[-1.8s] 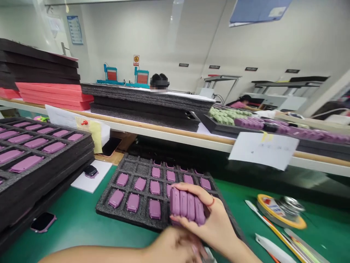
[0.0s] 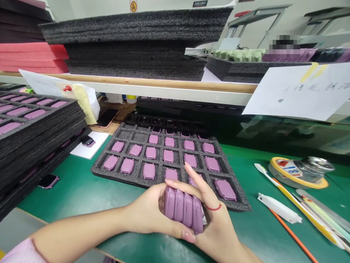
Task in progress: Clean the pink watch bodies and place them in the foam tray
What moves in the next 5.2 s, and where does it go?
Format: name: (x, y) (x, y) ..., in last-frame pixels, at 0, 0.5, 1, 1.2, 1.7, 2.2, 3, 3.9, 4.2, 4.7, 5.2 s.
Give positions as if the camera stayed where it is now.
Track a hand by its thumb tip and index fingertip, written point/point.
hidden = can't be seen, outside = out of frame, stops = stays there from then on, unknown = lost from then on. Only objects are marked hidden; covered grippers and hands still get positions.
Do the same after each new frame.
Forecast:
stack of pink watch bodies: (184, 209) (178, 207) (178, 216) (179, 219) (184, 210) (178, 205) (182, 210) (185, 208) (182, 212) (176, 214) (176, 216)
left hand: (199, 259)/(201, 209) (204, 246)/(195, 202) (195, 237)/(198, 204) (197, 238)/(201, 210) (194, 247)/(181, 170) (201, 235)/(187, 190) (202, 259)/(189, 186) (184, 209)/(187, 185) (187, 218)/(188, 182) (198, 248)/(190, 189) (192, 240)/(188, 194)
right hand: (167, 221)/(184, 168) (168, 230)/(182, 179) (203, 186)/(177, 164) (190, 222)/(170, 171) (169, 213)/(191, 164) (168, 211)/(177, 173) (169, 215)/(174, 182) (173, 212)/(179, 176) (172, 212)/(184, 173) (170, 223)/(182, 182) (212, 184)/(197, 158)

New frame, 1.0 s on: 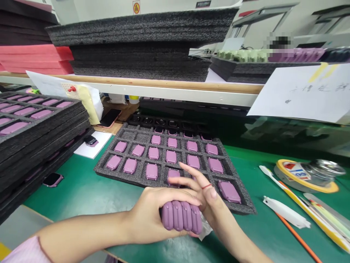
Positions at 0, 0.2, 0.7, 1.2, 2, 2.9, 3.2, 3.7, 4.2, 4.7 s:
stack of pink watch bodies: (182, 217) (182, 220) (187, 211) (181, 206) (186, 211) (188, 210) (186, 213) (179, 215) (179, 217) (181, 225)
left hand: (199, 239)/(202, 205) (201, 239)/(205, 211) (197, 249)/(185, 171) (205, 237)/(190, 191) (206, 261)/(193, 187) (188, 210)/(190, 186) (190, 219)/(191, 183) (202, 250)/(194, 190) (196, 241)/(192, 195) (193, 243)/(205, 212)
right hand: (207, 187)/(180, 165) (194, 224)/(173, 171) (172, 214)/(195, 164) (171, 212)/(181, 174) (172, 216)/(177, 183) (176, 212)/(183, 177) (175, 213)/(188, 174) (173, 224)/(186, 182) (216, 185)/(201, 159) (197, 179)/(178, 169)

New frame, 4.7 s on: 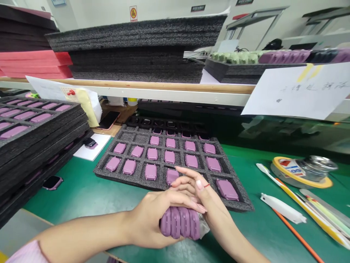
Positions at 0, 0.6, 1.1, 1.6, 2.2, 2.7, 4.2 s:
stack of pink watch bodies: (180, 223) (180, 223) (179, 220) (184, 214) (188, 212) (188, 211) (167, 200)
left hand: (192, 241)/(202, 209) (192, 243)/(199, 209) (194, 241)/(194, 205) (186, 242)/(187, 184) (200, 247)/(192, 188) (200, 258)/(203, 214) (173, 187)/(191, 196)
right hand: (194, 177)/(177, 169) (194, 179)/(173, 170) (195, 216)/(169, 172) (166, 224)/(182, 165) (173, 220)/(197, 168) (174, 217)/(194, 168) (201, 191)/(200, 199)

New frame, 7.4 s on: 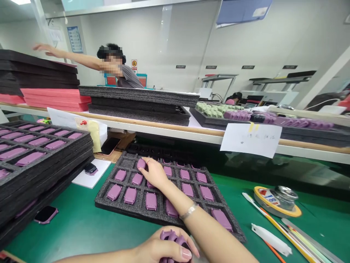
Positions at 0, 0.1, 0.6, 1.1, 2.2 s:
stack of pink watch bodies: (174, 245) (173, 242) (165, 231) (167, 232) (168, 233)
left hand: (187, 253)/(194, 249) (188, 250)/(195, 242) (170, 201)/(181, 224) (173, 203)/(188, 223) (174, 204)/(187, 227)
right hand: (139, 165)/(140, 160) (137, 164)/(137, 160) (171, 239)/(176, 221) (203, 204)/(204, 216) (190, 254)/(178, 249)

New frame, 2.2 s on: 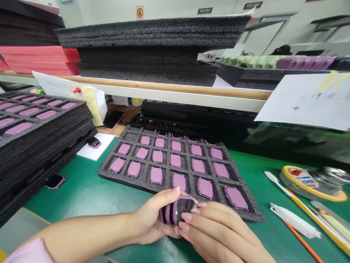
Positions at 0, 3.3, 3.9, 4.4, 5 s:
stack of pink watch bodies: (171, 212) hidden hidden hidden (188, 207)
pink watch body: (185, 210) hidden hidden hidden (137, 136)

